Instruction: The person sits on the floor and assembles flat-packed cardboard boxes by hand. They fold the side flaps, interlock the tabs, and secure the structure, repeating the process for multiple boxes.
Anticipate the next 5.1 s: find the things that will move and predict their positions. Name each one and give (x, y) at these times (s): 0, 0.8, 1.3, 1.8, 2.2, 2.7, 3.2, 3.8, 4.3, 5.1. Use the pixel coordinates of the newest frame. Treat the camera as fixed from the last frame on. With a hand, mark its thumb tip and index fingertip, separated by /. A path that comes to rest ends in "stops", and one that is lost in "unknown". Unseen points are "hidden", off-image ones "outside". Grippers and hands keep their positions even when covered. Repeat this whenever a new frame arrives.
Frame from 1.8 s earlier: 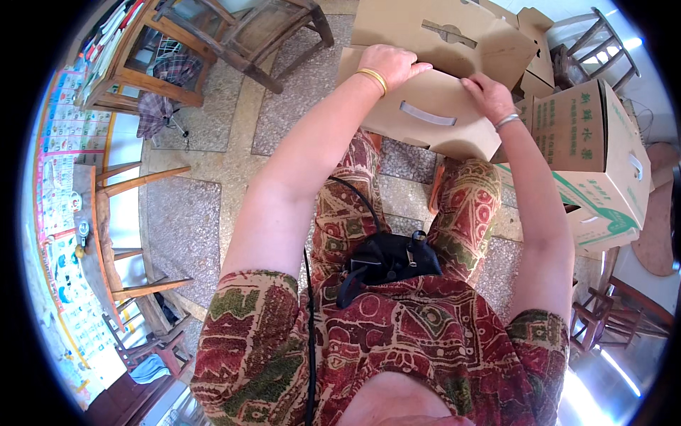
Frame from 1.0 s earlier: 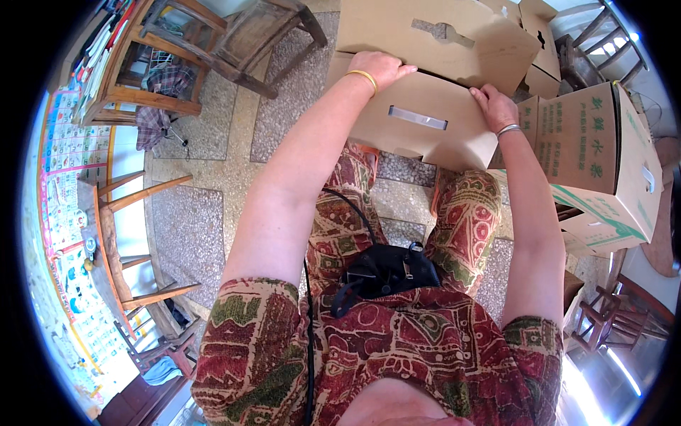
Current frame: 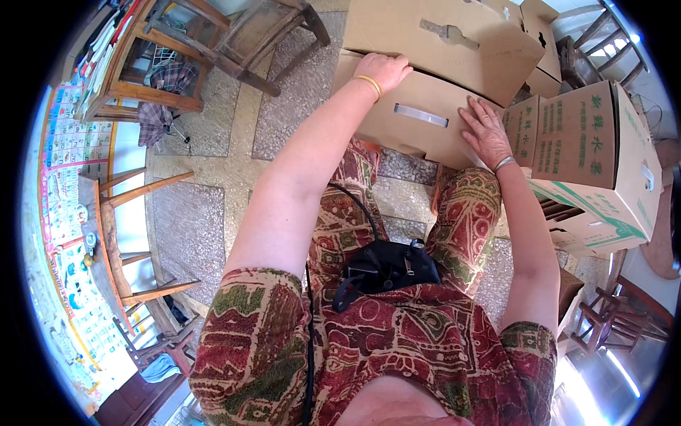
brown cardboard box with white handle: (421, 111) (401, 110) (398, 117) (400, 125) (390, 119) (391, 122) (399, 121) (406, 101) (403, 149) (417, 178)
left hand: (410, 71)/(400, 69) (369, 81)/(370, 78) (369, 89)/(366, 89) (374, 97)/(370, 102) (361, 97)/(358, 98) (330, 102)/(320, 100) (338, 96)/(335, 94) (328, 41)/(327, 33) (375, 80)/(370, 71) (419, 111)/(413, 102)
right hand: (467, 134)/(464, 112) (466, 118)/(482, 98) (459, 100)/(462, 99) (451, 102)/(464, 96) (436, 87)/(439, 85) (440, 91)/(442, 88) (456, 90)/(459, 90) (499, 89)/(503, 84) (467, 172)/(472, 170) (462, 216)/(465, 215)

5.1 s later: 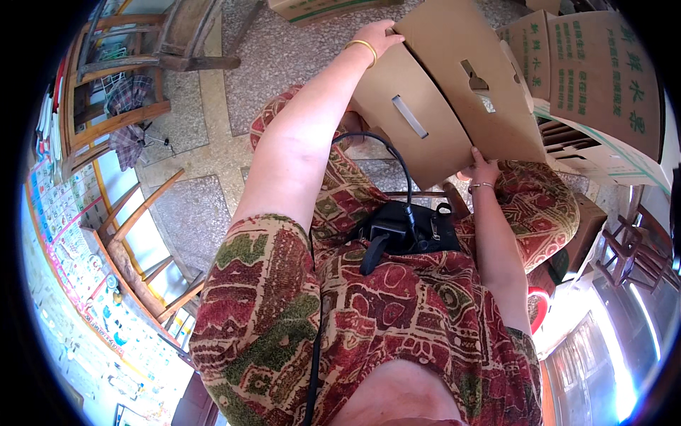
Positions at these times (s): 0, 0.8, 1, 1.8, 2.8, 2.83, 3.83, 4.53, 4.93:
brown cardboard box with white handle: (417, 112) (396, 92) (404, 92) (407, 90) (406, 95) (406, 95) (430, 95) (436, 103) (433, 98)
left hand: (402, 38)/(393, 28) (388, 131)/(384, 100) (395, 135)/(392, 104) (396, 128)/(397, 101) (387, 103)/(380, 110) (386, 104)/(380, 110) (408, 117)/(409, 112) (414, 125)/(411, 126) (410, 129)/(408, 122)
right hand: (475, 146)/(478, 144) (454, 124)/(461, 125) (462, 127)/(467, 125) (458, 151)/(444, 128) (451, 161)/(435, 148) (451, 161)/(435, 148) (418, 147)/(422, 119) (429, 143)/(427, 126) (427, 130)/(429, 125)

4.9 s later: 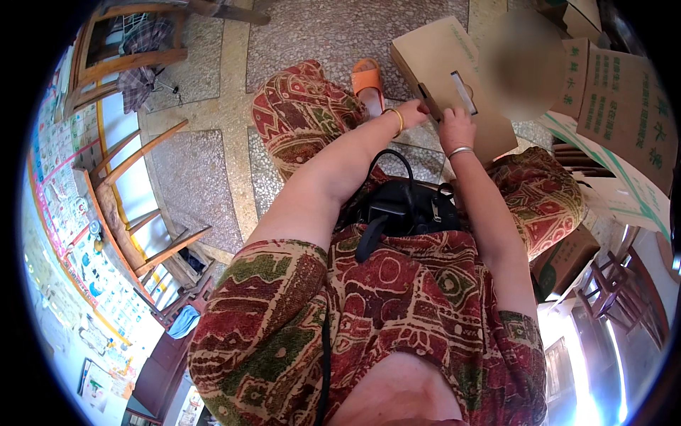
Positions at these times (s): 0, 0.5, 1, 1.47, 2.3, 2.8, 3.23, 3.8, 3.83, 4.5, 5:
brown cardboard box with white handle: (458, 93) (461, 94) (466, 90) (468, 90) (472, 91) stops
left hand: (429, 117)/(427, 111) (428, 111)/(427, 101) (435, 113)/(434, 86) (438, 105)/(433, 85) (442, 106)/(440, 94) (439, 105)/(438, 95) (444, 106)/(440, 98) (439, 105)/(440, 96) (439, 105)/(440, 95) (441, 106)/(438, 99) (440, 102)/(436, 92)
right hand: (445, 122)/(448, 117) (448, 123)/(452, 117) (449, 114)/(456, 110) (449, 115)/(456, 110) (458, 118)/(465, 113) (452, 120)/(457, 114) stops

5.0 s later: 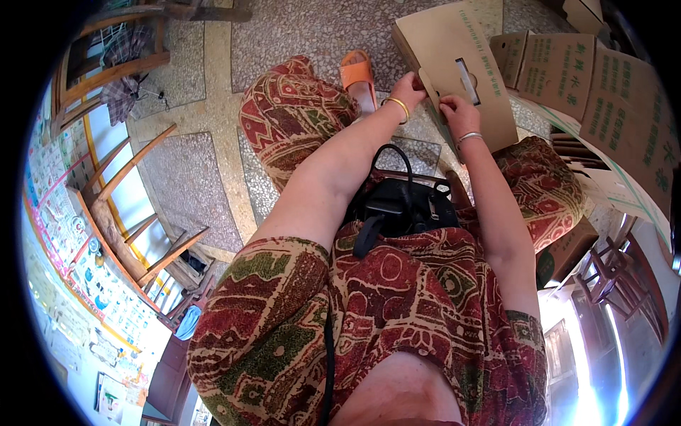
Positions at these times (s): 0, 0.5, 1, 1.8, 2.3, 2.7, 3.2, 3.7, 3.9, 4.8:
brown cardboard box with white handle: (462, 82) (461, 82) (461, 86) (460, 89) (459, 80) (454, 81) (455, 74) (475, 62) (479, 70) (469, 65)
left hand: (430, 90)/(425, 80) (429, 90)/(428, 90) (426, 93)/(426, 96) (426, 100)/(420, 96) (426, 93)/(414, 88) (425, 95)/(413, 89) (417, 85)/(407, 75) (428, 29)/(426, 26) (435, 34)/(437, 34) (436, 48)/(418, 43)
right hand: (441, 105)/(443, 102) (437, 108)/(442, 102) (434, 105)/(442, 105) (430, 104)/(441, 108) (467, 94)/(473, 89) (460, 90)/(468, 92) (457, 90)/(464, 91) (483, 62)/(483, 68) (493, 75)/(493, 80) (479, 75)/(476, 80)

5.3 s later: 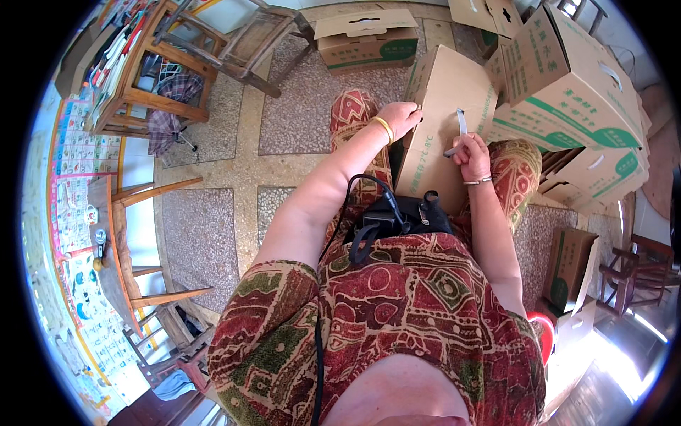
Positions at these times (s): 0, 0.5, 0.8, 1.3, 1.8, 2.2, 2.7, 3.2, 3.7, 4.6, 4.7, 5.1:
brown cardboard box with white handle: (450, 128) (449, 126) (446, 132) (447, 129) (440, 109) (441, 112) (439, 116) (442, 127) (440, 83) (624, 181) (634, 192) (586, 236)
left hand: (422, 114)/(412, 117) (421, 116)/(414, 121) (425, 129)/(409, 127) (424, 123)/(415, 128) (414, 105)/(407, 114) (412, 106)/(405, 113) (413, 110)/(403, 119) (409, 121)/(400, 127) (351, 79)/(363, 90) (368, 77)/(377, 87) (365, 76)/(374, 86) (377, 82)/(386, 95)
right hand: (464, 135)/(463, 139) (464, 133)/(458, 140) (461, 137)/(456, 141) (467, 135)/(459, 138) (465, 134)/(458, 123) (466, 134)/(456, 126) (465, 135)/(452, 130) (452, 139)/(447, 138) (455, 97)/(460, 102) unknown

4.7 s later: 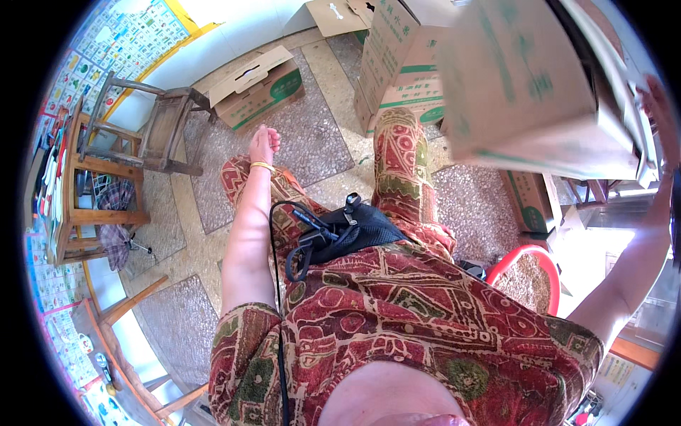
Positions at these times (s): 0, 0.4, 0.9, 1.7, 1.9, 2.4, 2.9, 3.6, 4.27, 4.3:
brown cardboard box with white handle: (548, 91) (528, 159) (451, 153) (445, 147) (445, 149) (449, 148) (445, 152) (429, 151) stops
left hand: (261, 126)/(273, 131) (271, 128)/(284, 135) (270, 140)/(284, 148) (266, 133)/(278, 141) (264, 136)/(276, 144) (263, 139)/(275, 148) (269, 137)/(280, 147) (451, 119)/(446, 120) (424, 193)/(431, 178) (424, 191)/(430, 177)
right hand: (646, 90)/(644, 82) (557, 138)/(551, 132) (452, 158)/(452, 146) (438, 194)/(436, 173) (431, 193)/(431, 173) (458, 173)/(459, 168) (450, 180)/(453, 170) (434, 182)/(439, 174) (439, 187)/(439, 182) (438, 187)/(438, 182)

